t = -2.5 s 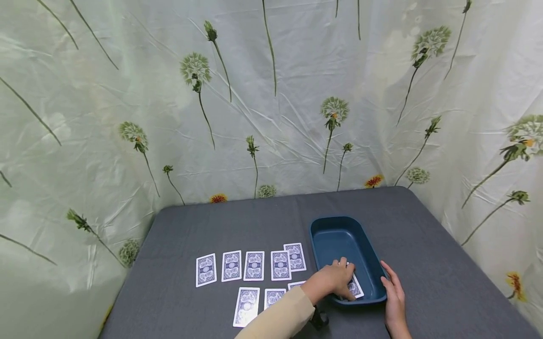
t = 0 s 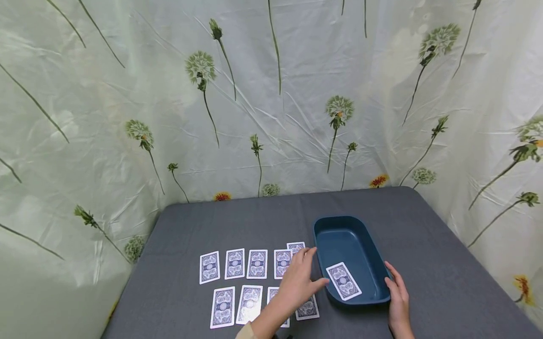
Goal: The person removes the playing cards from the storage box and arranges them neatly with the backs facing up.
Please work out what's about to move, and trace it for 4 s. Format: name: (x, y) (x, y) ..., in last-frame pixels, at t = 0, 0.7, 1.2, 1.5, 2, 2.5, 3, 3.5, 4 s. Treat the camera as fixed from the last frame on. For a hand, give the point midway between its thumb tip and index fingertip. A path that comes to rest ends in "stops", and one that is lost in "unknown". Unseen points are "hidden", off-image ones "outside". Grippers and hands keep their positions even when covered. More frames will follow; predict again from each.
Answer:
blue-backed playing card: (344, 282) (351, 287) (351, 289) (352, 288) (357, 287) (353, 279) (322, 263) (239, 281) hidden
left hand: (320, 267) (352, 283) (350, 281) (351, 280) (359, 288) (358, 282) (327, 267) (236, 282) unknown

